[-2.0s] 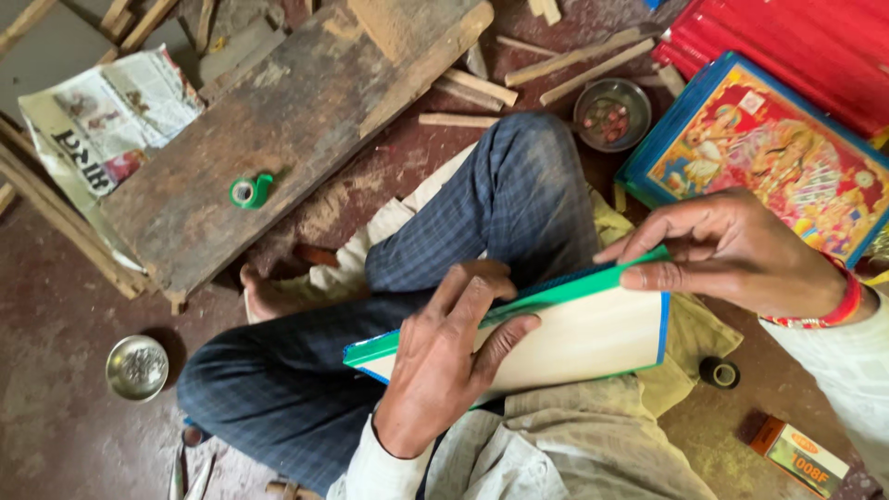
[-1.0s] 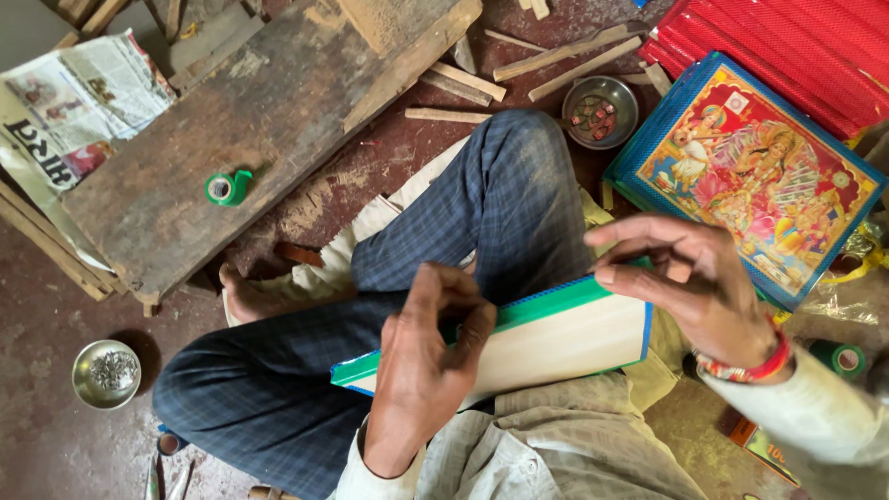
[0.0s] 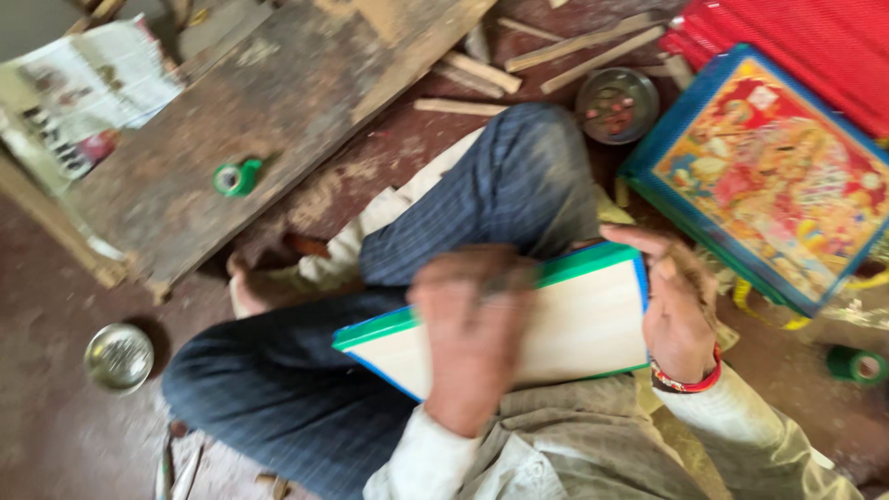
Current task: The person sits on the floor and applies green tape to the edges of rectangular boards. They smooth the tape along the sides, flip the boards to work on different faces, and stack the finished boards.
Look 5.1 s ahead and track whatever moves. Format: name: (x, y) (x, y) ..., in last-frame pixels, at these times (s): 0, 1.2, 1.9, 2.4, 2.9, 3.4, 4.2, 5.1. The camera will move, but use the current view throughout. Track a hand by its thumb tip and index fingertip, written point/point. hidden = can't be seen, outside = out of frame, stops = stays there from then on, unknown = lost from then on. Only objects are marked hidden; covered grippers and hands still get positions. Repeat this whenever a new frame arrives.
cream-backed picture board with green and blue edges: (521, 331) (481, 353) (477, 340) (469, 362) (467, 364) (472, 369) (490, 363) (491, 369)
left hand: (521, 303)/(522, 269) (450, 323)/(441, 305) (462, 326)/(440, 294) (449, 342)/(423, 312) (436, 362)/(419, 313) (434, 362)/(428, 330) (430, 373)/(436, 348) (453, 382)/(441, 355)
right hand: (655, 264)/(615, 236) (459, 297)/(444, 269) (466, 297)/(433, 287) (458, 315)/(435, 291) (468, 345)/(457, 335) (490, 356)/(462, 333) (503, 384)/(468, 361) (508, 401)/(477, 389)

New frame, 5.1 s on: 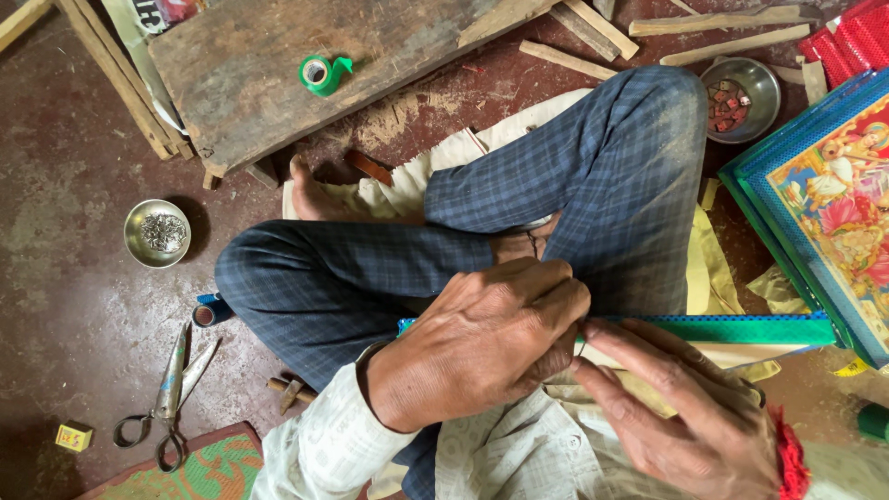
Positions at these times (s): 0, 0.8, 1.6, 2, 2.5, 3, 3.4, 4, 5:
cream-backed picture board with green and blue edges: (611, 343) (604, 345) (601, 351) (597, 354) (595, 339) (578, 325) (576, 264) (600, 127) (877, 209)
left hand: (572, 344)/(568, 314) (587, 350)/(566, 316) (575, 333)/(566, 326) (576, 331)/(572, 319) (480, 330)/(486, 304) (418, 290)/(424, 273) (425, 206)/(434, 208) (404, 201)/(428, 173) (754, 144)/(744, 134)
right hand: (608, 380)/(583, 360) (631, 344)/(621, 335) (627, 348)/(607, 308) (622, 343)/(602, 308) (612, 340)/(590, 304) (686, 271)/(677, 243) (742, 290)/(691, 280) (788, 54)/(776, 31) outside

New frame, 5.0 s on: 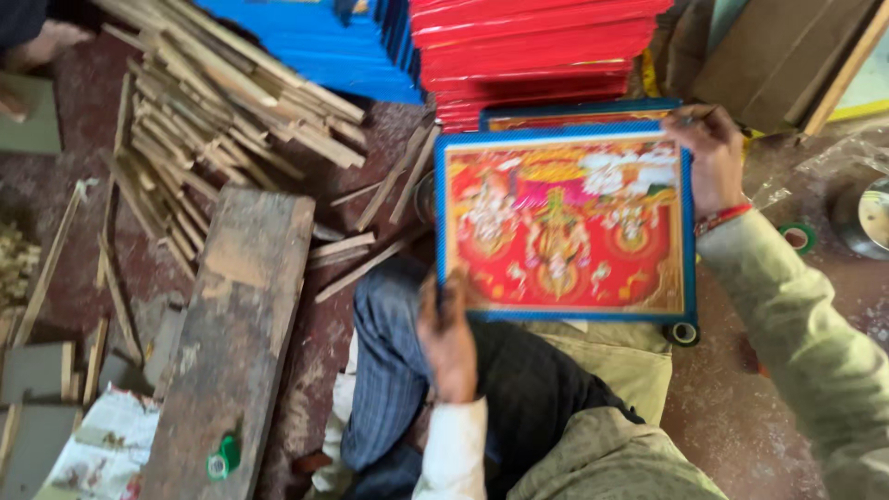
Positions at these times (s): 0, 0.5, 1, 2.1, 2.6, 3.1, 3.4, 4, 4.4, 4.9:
cream-backed picture board with green and blue edges: (565, 225) (582, 159) (606, 159) (593, 194) stops
black-backed picture board with blue edges: hidden outside outside outside (255, 234) (349, 433) (436, 450) (419, 452) (460, 410) (480, 411)
left hand: (449, 288)/(449, 273) (488, 191)/(470, 181) (329, 22)/(318, 48) (251, 36)/(253, 43) (245, 388)/(238, 366) outside outside outside outside/(405, 482) outside
right hand: (668, 126)/(668, 129) (672, 97)/(679, 85) (694, 164)/(672, 162) (563, 269)/(553, 202) (573, 280)/(556, 213) (521, 307)/(513, 244) (403, 368)/(375, 333) (429, 331)/(409, 310) (474, 293)/(461, 276) (413, 369)/(402, 328)

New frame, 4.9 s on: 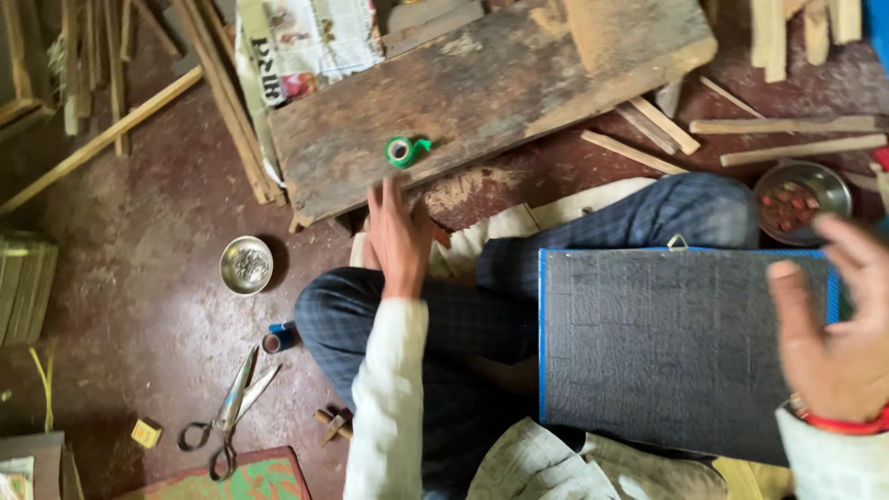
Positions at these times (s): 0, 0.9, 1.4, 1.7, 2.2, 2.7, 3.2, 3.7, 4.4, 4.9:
black-backed picture board with blue edges: (681, 354) (681, 354) (681, 354) (681, 354) (681, 354) (681, 354) (681, 354) (681, 354) (683, 332) (682, 333)
small green tape roll: (401, 151) (597, 314) (568, 322) (587, 304) (593, 314) (480, 254) (488, 247) (489, 252) (491, 244) (478, 256)
left hand: (420, 208)/(403, 180) (614, 327)/(607, 304) (622, 316)/(604, 308) (641, 298)/(624, 310) (638, 321)/(617, 321) (530, 257)/(515, 262) (547, 250)/(531, 256) (549, 252)/(531, 257) (554, 247)/(542, 250) (539, 257)/(528, 260)
right hand: (772, 270)/(822, 234) (644, 317)/(645, 252) (754, 280)/(799, 228) (730, 313)/(743, 249) (680, 316)/(705, 252) (849, 240)/outside (856, 237)/outside (850, 235)/outside (852, 242)/outside (828, 239)/(887, 201)

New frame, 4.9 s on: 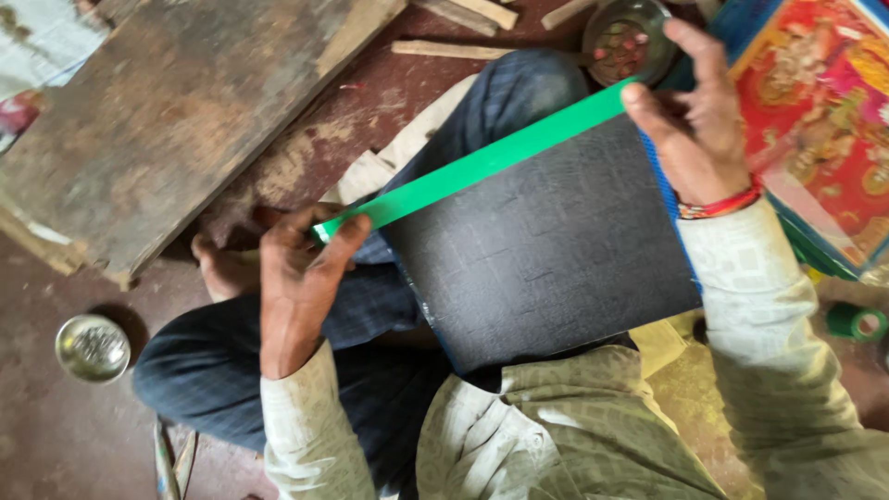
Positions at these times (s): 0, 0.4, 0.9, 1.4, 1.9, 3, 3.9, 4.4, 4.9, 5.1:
black-backed picture board with blue edges: (539, 236) (543, 237) (546, 234) (557, 229) (520, 221) (520, 221) (534, 218) (561, 258) (546, 272) (545, 265)
small green tape roll: (328, 229) (337, 241) (340, 236) (362, 246) (353, 249) (353, 256) (351, 224) (382, 216) (384, 207) (384, 207)
small reddish-brown cutting blade: (267, 217) (267, 217) (267, 217) (267, 217) (267, 217) (267, 217) (267, 217) (267, 217) (250, 225) (248, 224)
left hand: (363, 221)/(358, 227) (371, 229)/(347, 236) (377, 223)/(352, 229) (389, 232)/(375, 248) (369, 240)/(370, 250) (379, 244)/(360, 261) (380, 221)/(364, 235) (402, 217)/(390, 211) (277, 224)/(263, 238) (283, 218)/(264, 227)
right hand: (633, 93)/(673, 34) (637, 99)/(673, 36) (648, 99)/(686, 29) (636, 66)/outside (322, 195)/(289, 135) (409, 130)/(401, 111) outside (637, 99)/(664, 73) (549, 136)/(559, 112) (533, 160)/(540, 134)

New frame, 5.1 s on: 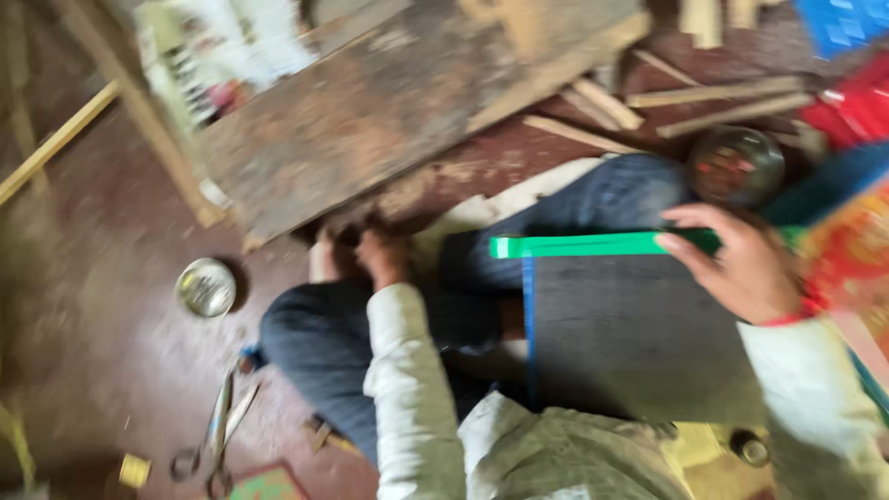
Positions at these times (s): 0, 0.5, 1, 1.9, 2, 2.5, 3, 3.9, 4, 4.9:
black-backed picture board with blue edges: (653, 331) (670, 305) (688, 303) (689, 310) (687, 316) (690, 311) (675, 312) (653, 320) stops
small green tape roll: (506, 247) (506, 247) (506, 247) (506, 247) (506, 247) (506, 247) (506, 247) (489, 233) stops
small reddish-brown cutting blade: (372, 222) (520, 245) (656, 226) (688, 238) (685, 236) (696, 240) (641, 239) (473, 287) (481, 279) (506, 254)
left hand: (401, 225)/(382, 228) (528, 248)/(530, 247) (661, 221)/(654, 214) (675, 235)/(670, 224) (678, 234)/(670, 223) (683, 231)/(675, 223) (628, 236)/(625, 224) (489, 277)/(490, 264) (494, 271)/(493, 257) (513, 258)/(506, 254)
right hand: (661, 237)/(671, 216) (672, 235)/(669, 221) (676, 226)/(676, 212) (695, 228)/(690, 214) (693, 229)/(693, 221) (697, 228)/(695, 220) (693, 231)/(692, 222) (488, 243)/(467, 222) (489, 244)/(464, 214) (490, 246)/(468, 224)

